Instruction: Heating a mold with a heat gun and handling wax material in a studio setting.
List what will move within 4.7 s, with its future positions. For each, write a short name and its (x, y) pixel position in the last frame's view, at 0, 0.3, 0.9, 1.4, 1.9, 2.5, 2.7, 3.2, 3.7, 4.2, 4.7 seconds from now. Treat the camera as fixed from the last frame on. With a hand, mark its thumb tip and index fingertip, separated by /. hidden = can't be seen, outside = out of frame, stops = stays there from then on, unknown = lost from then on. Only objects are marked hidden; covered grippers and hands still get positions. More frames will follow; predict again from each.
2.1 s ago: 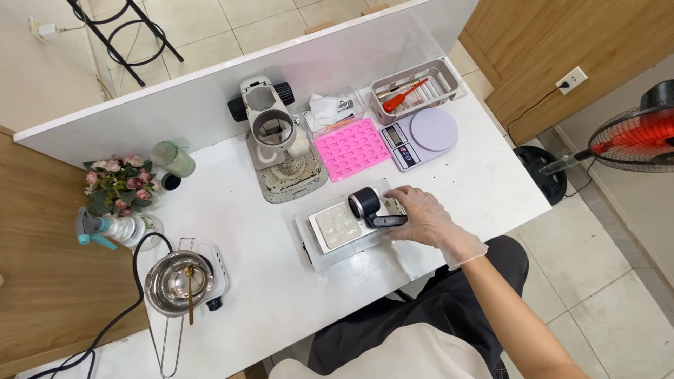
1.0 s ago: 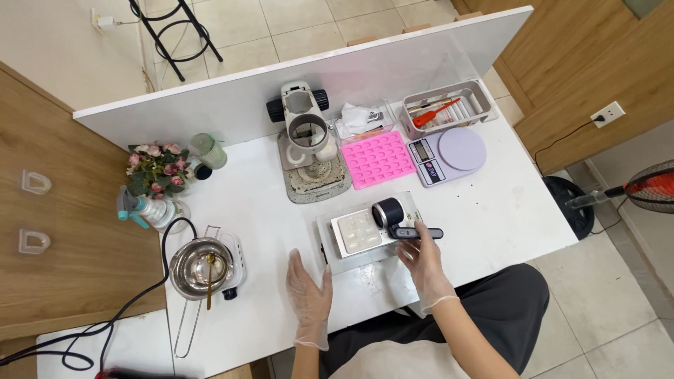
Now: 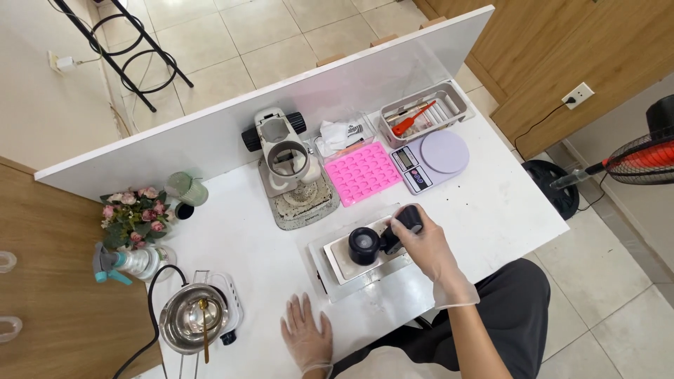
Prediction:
black handheld fan: (385, 238) (385, 239) (394, 236) (402, 229) (387, 241) (382, 241) (391, 245) (384, 237) (383, 252) (387, 241) (383, 239)
right hand: (394, 222)/(394, 217) (396, 225)/(394, 217) (403, 225)/(399, 218) (412, 220)/(407, 213) (400, 229)/(394, 220) (392, 234)/(389, 223) (398, 236)/(394, 228) (395, 233)/(390, 221) (396, 237)/(391, 228) (395, 232)/(392, 225) (393, 229)/(393, 223)

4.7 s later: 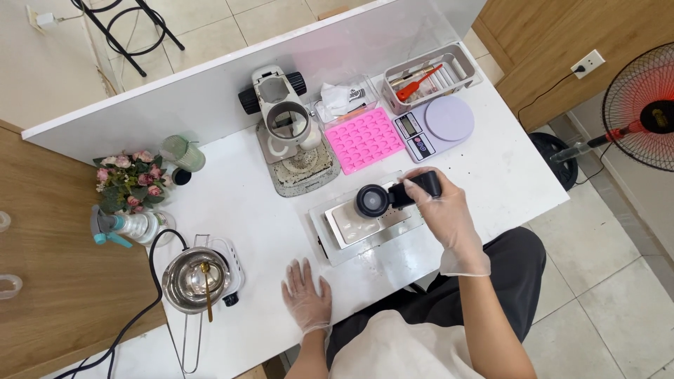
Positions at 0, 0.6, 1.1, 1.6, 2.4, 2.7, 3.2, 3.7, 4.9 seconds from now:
black handheld fan: (396, 196) (386, 207) (395, 207) (401, 198) (402, 197) (403, 202) (406, 198) (397, 196) (396, 203)
right hand: (406, 187)/(405, 181) (398, 193)/(392, 188) (405, 191)/(400, 189) (409, 190)/(406, 183) (410, 190)/(408, 182) (410, 192)/(406, 184) (415, 192)/(411, 182) (405, 190)/(405, 181) (405, 192)/(403, 184)

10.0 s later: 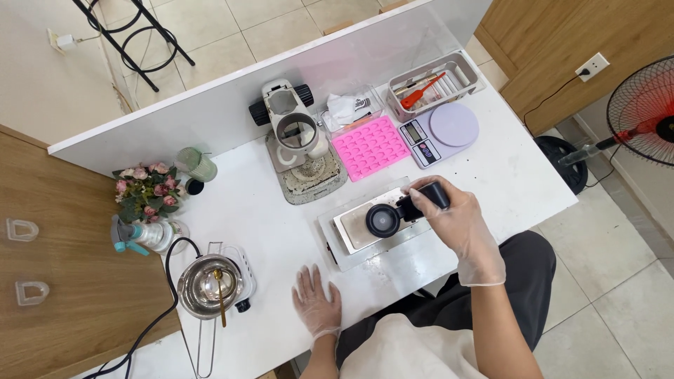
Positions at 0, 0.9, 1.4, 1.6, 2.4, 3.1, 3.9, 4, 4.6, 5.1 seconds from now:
black handheld fan: (405, 210) (399, 217) (393, 220) (401, 215) (403, 210) (406, 210) (409, 204) (405, 213) (394, 206) (391, 203)
right hand: (411, 196)/(410, 191) (407, 202)/(407, 196) (401, 205)/(398, 198) (406, 207)/(403, 198) (409, 199)/(408, 191) (411, 200)/(411, 190) (412, 194)/(412, 186) (410, 197)/(411, 193) (401, 195)/(400, 192) (398, 194)/(397, 190)

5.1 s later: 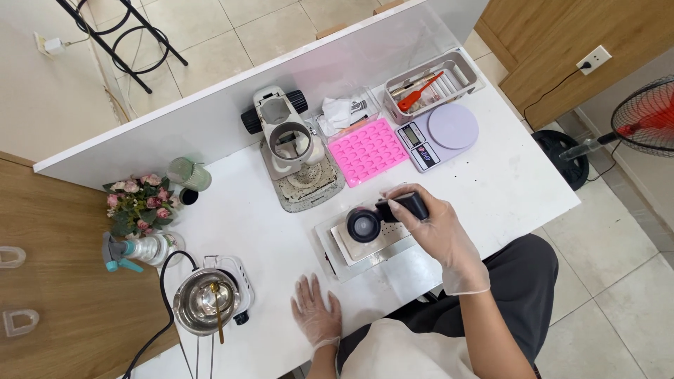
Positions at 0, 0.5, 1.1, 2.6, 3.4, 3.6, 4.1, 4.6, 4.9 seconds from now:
black handheld fan: (385, 215) (393, 213) (408, 213) (402, 229) (399, 230) (397, 220) (408, 222) (401, 218) (402, 206)
right hand: (393, 206)/(391, 201) (398, 205)/(396, 197) (411, 203)/(411, 196) (405, 210)/(404, 206) (405, 213)/(402, 208) (402, 209)/(401, 204) (409, 208)/(408, 202) (403, 205)/(402, 201) (403, 196)/(402, 193)

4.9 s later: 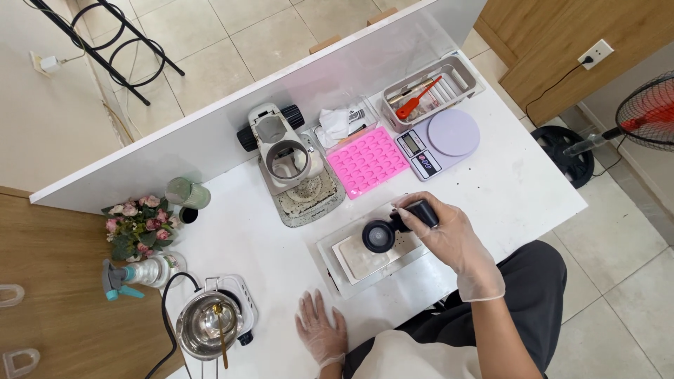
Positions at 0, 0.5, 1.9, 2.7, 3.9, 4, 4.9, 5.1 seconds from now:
black handheld fan: (399, 224) (404, 224) (407, 245) (409, 236) (454, 225) (455, 225) (451, 225) (449, 228)
left hand: (335, 312)/(315, 291) (335, 314)/(315, 293) (335, 312)/(315, 292) (334, 309)/(318, 291) (392, 272)/(388, 244) (392, 272)/(389, 244) (380, 276)/(361, 251) (376, 275)/(359, 252)
right hand: (400, 214)/(399, 209) (406, 210)/(407, 205) (410, 231)/(410, 223) (412, 219)/(413, 215) (480, 211)/(474, 211) stops

